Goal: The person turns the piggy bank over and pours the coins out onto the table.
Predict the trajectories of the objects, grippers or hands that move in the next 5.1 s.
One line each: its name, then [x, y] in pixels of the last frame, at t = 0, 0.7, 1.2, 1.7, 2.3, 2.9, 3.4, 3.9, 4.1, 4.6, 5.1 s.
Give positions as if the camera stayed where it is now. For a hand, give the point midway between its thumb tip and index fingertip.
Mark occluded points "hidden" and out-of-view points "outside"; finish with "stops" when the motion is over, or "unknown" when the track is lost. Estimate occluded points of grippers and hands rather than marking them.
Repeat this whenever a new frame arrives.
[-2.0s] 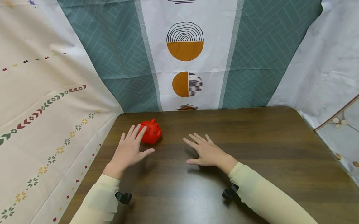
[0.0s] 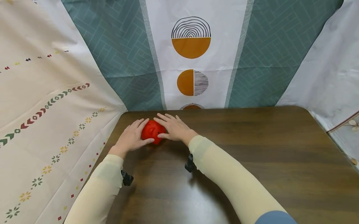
red piggy bank: [153, 132] [154, 132] [156, 133] [162, 134] [174, 137] [191, 141] [200, 144] [206, 145] stops
left hand: [149, 130] [151, 131] [153, 132] [160, 134] [171, 136] [189, 141] [198, 143] [204, 145] stops
right hand: [154, 128] [155, 131] [157, 132] [164, 134] [176, 136] [194, 141] [203, 145] [208, 147] [208, 147] [208, 144] [210, 142]

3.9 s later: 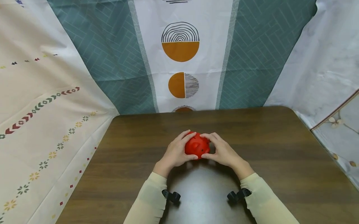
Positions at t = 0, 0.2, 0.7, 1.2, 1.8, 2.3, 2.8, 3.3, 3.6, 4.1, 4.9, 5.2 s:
red piggy bank: [197, 145] [197, 145] [197, 145] [198, 145] [198, 141] stops
left hand: [195, 145] [195, 145] [195, 145] [194, 145] [191, 142] [192, 144] [193, 144] [192, 141] [193, 139] [192, 137] stops
right hand: [200, 147] [199, 147] [199, 144] [201, 142] [202, 142] [200, 145] [200, 143] [202, 139] [203, 137] [204, 136] [200, 141] [200, 141]

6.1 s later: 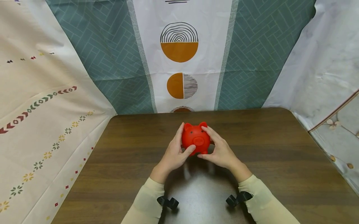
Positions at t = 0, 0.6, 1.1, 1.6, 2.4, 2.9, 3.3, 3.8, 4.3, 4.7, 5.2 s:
round black piggy bank plug: hidden hidden hidden [197, 151] [197, 152] [198, 150] [200, 149] [200, 148] [201, 147] [198, 143] [197, 142]
left hand: [189, 134] [193, 140] [194, 140] [191, 136] [192, 137] [197, 143] [198, 148] [198, 146] [199, 148] [196, 143] [195, 142]
right hand: [198, 142] [199, 141] [200, 140] [199, 139] [199, 140] [200, 138] stops

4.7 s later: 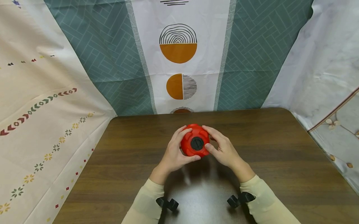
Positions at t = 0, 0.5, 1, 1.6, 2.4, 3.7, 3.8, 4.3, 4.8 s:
right hand: [202, 137] [201, 138] [199, 146] stops

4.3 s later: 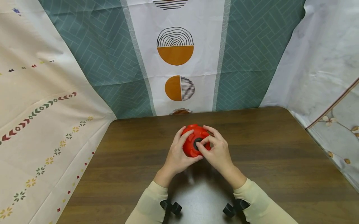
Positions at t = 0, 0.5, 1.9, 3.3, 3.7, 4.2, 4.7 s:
round black piggy bank plug: [199, 144] [198, 143] [200, 148] [199, 148] [199, 148] [199, 150] [198, 151]
right hand: [197, 145] [196, 144] [197, 149] [198, 149] [197, 150] [196, 151] [194, 152]

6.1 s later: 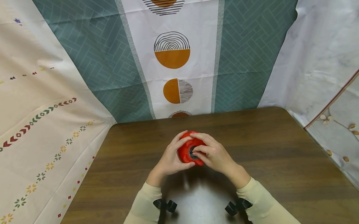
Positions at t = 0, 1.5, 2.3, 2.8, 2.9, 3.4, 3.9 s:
round black piggy bank plug: [195, 152] [194, 152] [194, 151] [194, 150] [194, 150] [198, 147] [221, 144]
right hand: [192, 154] [191, 153] [191, 153] [191, 152] [192, 152] [196, 148] [220, 146]

